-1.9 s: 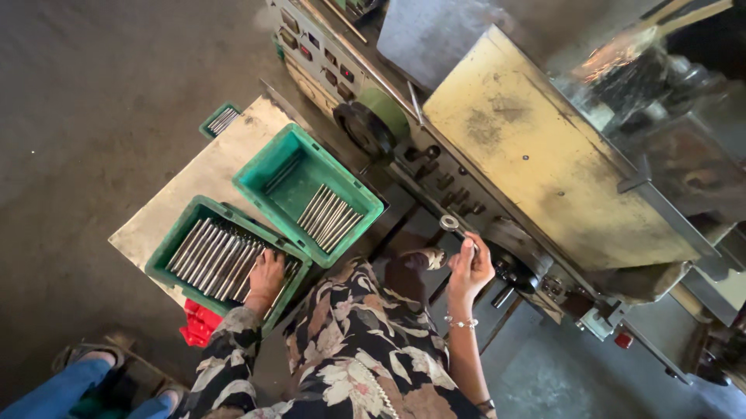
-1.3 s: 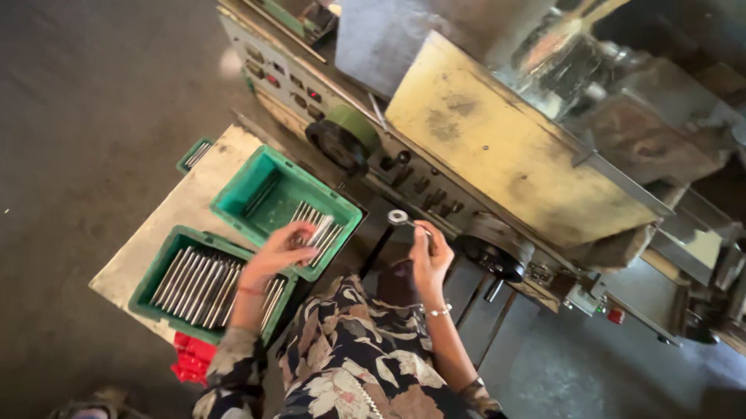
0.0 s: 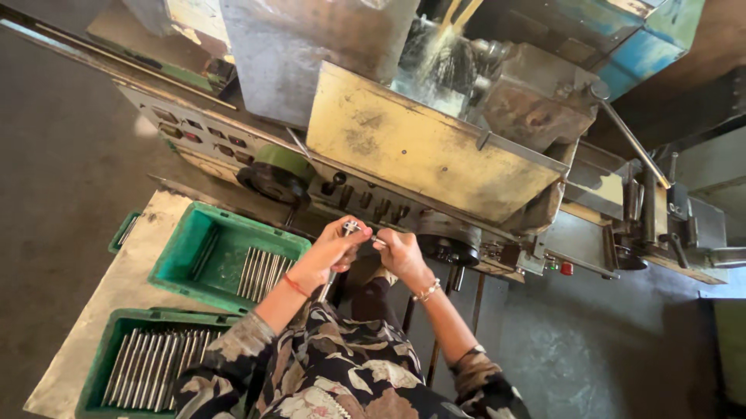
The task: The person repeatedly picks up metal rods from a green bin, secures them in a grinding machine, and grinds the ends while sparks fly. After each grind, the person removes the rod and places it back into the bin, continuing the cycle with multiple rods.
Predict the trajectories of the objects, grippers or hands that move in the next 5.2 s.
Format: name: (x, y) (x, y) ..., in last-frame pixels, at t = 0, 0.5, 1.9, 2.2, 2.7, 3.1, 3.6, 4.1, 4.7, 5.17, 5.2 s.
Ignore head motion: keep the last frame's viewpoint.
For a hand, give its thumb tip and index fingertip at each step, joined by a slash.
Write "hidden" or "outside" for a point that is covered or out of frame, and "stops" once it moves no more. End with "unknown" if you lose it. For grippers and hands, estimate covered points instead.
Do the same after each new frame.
steel rod: (335, 268) (376, 232) (455, 91) (431, 79) (434, 71) (436, 47) (439, 44) (439, 40) (440, 40) (446, 34) (446, 34)
steel rod: hidden hidden (435, 43) (430, 49) (410, 65) (411, 55) (413, 55) (413, 52) (413, 50) (404, 34) (410, 28)
ring-shaped metal clamp: (351, 227) (377, 230) hidden hidden (408, 57) (400, 46) (401, 44) (401, 40) (401, 41) hidden hidden
ring-shaped metal clamp: hidden hidden (408, 33) (408, 33) (401, 37) (392, 35) (393, 35) (394, 32) (394, 30) (400, 21) (402, 13)
small metal key wrench: (379, 241) (404, 241) hidden hidden hidden hidden hidden hidden hidden hidden hidden
long metal tailstock lever: (635, 142) (635, 142) (621, 139) (612, 156) (615, 154) (619, 152) (621, 154) (621, 151) (623, 152) (637, 139) (637, 139)
left hand: (367, 230)/(359, 232) (401, 235)/(391, 232) (466, 51)/(459, 61) (429, 49)/(423, 45) (422, 52)/(410, 51) (421, 44)/(404, 43) (422, 40)/(404, 40) (423, 34)/(404, 34) (424, 33)/(404, 32) (421, 14)/(409, 20) (423, 8)/(412, 14)
right hand: (374, 238)/(379, 233) (402, 246)/(401, 237) (643, 150)/(648, 166) (640, 181)/(635, 203) (654, 179)/(648, 204) (652, 181)/(645, 203) (647, 194)/(638, 212) (633, 206)/(631, 222) (627, 204)/(629, 221) (600, 259)/(593, 264) (589, 268)/(584, 272)

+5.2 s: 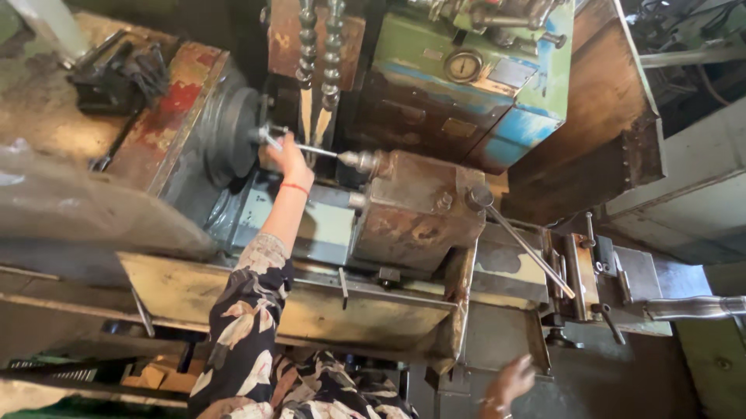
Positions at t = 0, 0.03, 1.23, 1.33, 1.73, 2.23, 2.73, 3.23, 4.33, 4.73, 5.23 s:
steel rod: (274, 143) (276, 138) outside outside outside outside outside hidden hidden hidden hidden
ring-shaped metal clamp: (263, 133) (262, 127) outside outside outside outside (185, 417) (240, 410) outside outside outside
small metal key wrench: hidden hidden (140, 404) (140, 410) (142, 415) outside (252, 400) (297, 402) (256, 405) (255, 407) (204, 407)
left hand: (290, 120)/(279, 125) (288, 115)/(279, 121) (115, 390)/(119, 414) (118, 395)/outside outside outside outside outside outside outside outside
right hand: (532, 348)/(527, 351) (523, 360)/(520, 361) (154, 390)/(149, 409) (145, 402)/outside (153, 402)/(155, 416) outside/(120, 415) (239, 403)/(237, 391) (291, 400)/(284, 392) (246, 408)/(240, 401) (242, 409)/(238, 402) (186, 412)/(182, 402)

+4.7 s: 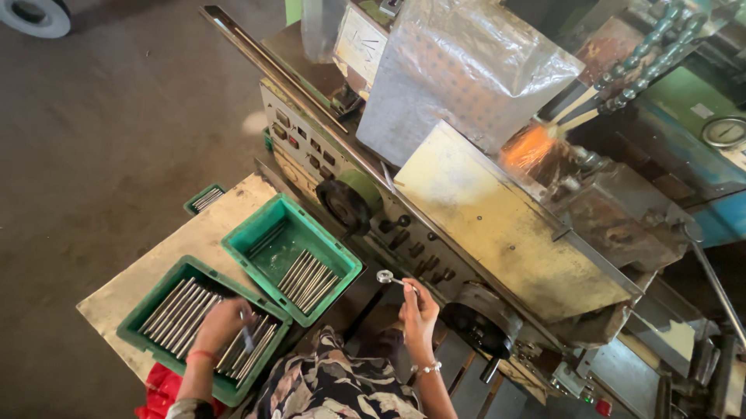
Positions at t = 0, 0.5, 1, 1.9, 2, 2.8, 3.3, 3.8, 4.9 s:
steel rod: (246, 332) (344, 256) (359, 281) (338, 302) (338, 308) (384, 276) (381, 313) (443, 278) (508, 177)
ring-shaped metal clamp: (385, 276) (366, 248) (373, 250) (360, 260) (365, 268) (389, 272) (410, 270) (480, 249) hidden
small metal key wrench: (415, 292) (400, 263) (404, 273) (387, 275) (390, 284) (419, 301) (438, 299) (502, 288) hidden
long metal tailstock lever: (720, 293) (720, 293) (720, 293) (720, 293) (720, 293) (720, 293) (720, 293) (720, 293) (683, 317)
left hand: (253, 317)/(252, 313) (346, 261)/(346, 272) (371, 263)/(372, 241) (379, 265)/(370, 268) (384, 273)/(374, 277) (408, 282)/(399, 282) (432, 278)/(419, 282) (502, 264)/(490, 263) (524, 139)/(522, 146)
right hand: (408, 287)/(403, 282) (390, 258)/(386, 252) (399, 269)/(395, 262) (386, 281)/(393, 280) (388, 284)/(394, 279) (408, 307)/(405, 311) (432, 310)/(426, 323) (495, 290)/(490, 308) (729, 352)/(712, 370)

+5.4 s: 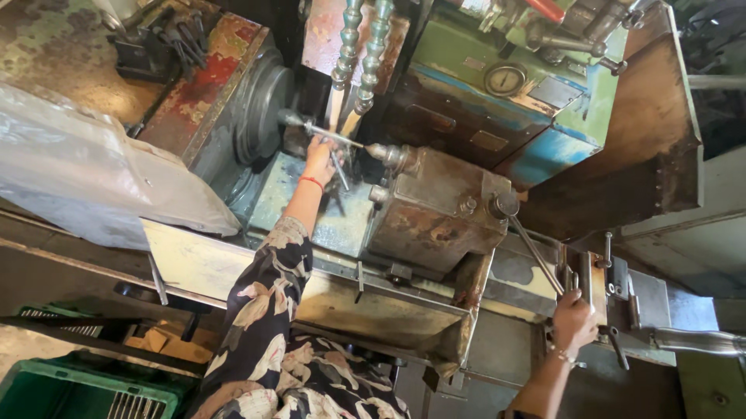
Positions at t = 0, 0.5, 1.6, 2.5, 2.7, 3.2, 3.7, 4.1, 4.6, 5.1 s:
steel rod: (335, 136) (345, 150) (325, 143) (325, 143) (325, 143) (322, 153) (286, 240) (146, 349) (85, 408) outside
steel rod: (339, 170) (356, 161) (338, 137) (339, 137) (340, 137) (335, 133) (335, 133) (335, 133) hidden hidden
ring-shaped metal clamp: (310, 127) (325, 122) (296, 136) (295, 135) (295, 137) (291, 137) (284, 233) (140, 347) (71, 418) outside
ring-shaped metal clamp: hidden (342, 125) (309, 126) (309, 126) (309, 126) (307, 123) (307, 123) (307, 123) hidden hidden
left hand: (335, 133)/(333, 126) (352, 127)/(340, 124) (325, 126)/(309, 121) (321, 119)/(307, 118) (320, 119)/(306, 117) (315, 117)/(299, 125) (308, 239)/(305, 242) (166, 333)/(149, 345) (104, 379)/(106, 408) (78, 392)/outside
right hand: (577, 285)/(571, 301) (588, 276)/(584, 293) (582, 284)/(578, 298) (574, 298)/(572, 313) (571, 304)/(571, 310) (550, 351)/(535, 353) (469, 375)/(457, 375) (334, 324)/(328, 330) (136, 378)/(138, 393) (100, 400)/(97, 402)

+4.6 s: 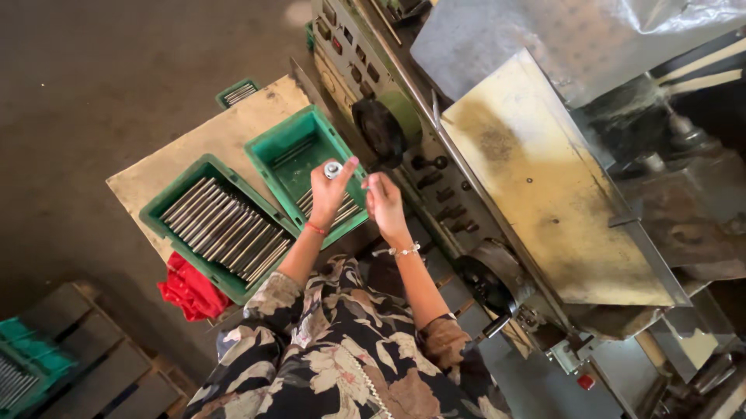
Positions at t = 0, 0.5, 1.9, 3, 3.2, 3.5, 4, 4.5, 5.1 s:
steel rod: (332, 171) (326, 175) (320, 204) hidden hidden hidden hidden hidden hidden
ring-shaped metal clamp: (333, 170) (326, 175) (488, 309) (477, 274) (472, 274) (481, 279) (470, 270) (476, 274) (470, 284)
small metal key wrench: (368, 186) (370, 181) (495, 331) (489, 296) (484, 296) (491, 303) (482, 293) (485, 300) (480, 310)
left hand: (354, 161)/(341, 181) (347, 157)/(333, 178) (324, 215)/(320, 206) (312, 199)/(310, 193) (313, 199)/(311, 197) (303, 194)/(305, 189) (315, 221)/(316, 205) (323, 200)/(322, 200) (350, 215)/(350, 218)
right hand: (378, 175)/(368, 186) (360, 171)/(352, 172) (494, 334)/(494, 331) (485, 294)/(484, 292) (480, 295)/(479, 293) (487, 299)/(487, 298) (478, 288)/(479, 286) (482, 295)/(483, 292) (476, 306)/(476, 303)

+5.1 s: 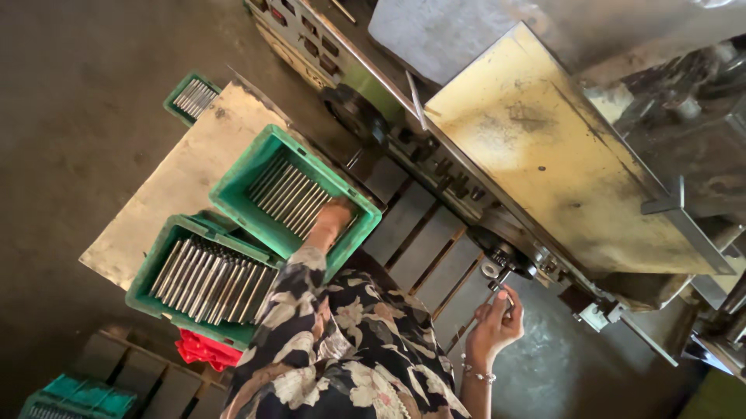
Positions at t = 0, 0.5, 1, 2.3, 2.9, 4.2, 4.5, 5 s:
steel rod: hidden hidden hidden (454, 235) (407, 266) (525, 250) (574, 220) (597, 82)
ring-shaped metal clamp: (491, 270) (488, 261) (465, 239) (465, 225) (451, 231) (530, 250) (578, 219) (606, 62)
small metal key wrench: (506, 296) (504, 287) (483, 262) (488, 244) (470, 256) (553, 293) (596, 255) hidden
left hand: (347, 209)/(347, 211) (315, 219)/(315, 211) (270, 257)/(269, 245) (471, 241)/(473, 218) (470, 244)/(458, 242) (550, 271)/(538, 259) (602, 239)/(588, 227) (644, 28)/(625, 31)
right hand: (502, 293)/(501, 287) (499, 284)/(499, 278) (479, 260)/(478, 250) (497, 246)/(483, 239) (460, 254)/(469, 252) (544, 306)/(557, 312) (599, 267)/(596, 273) outside

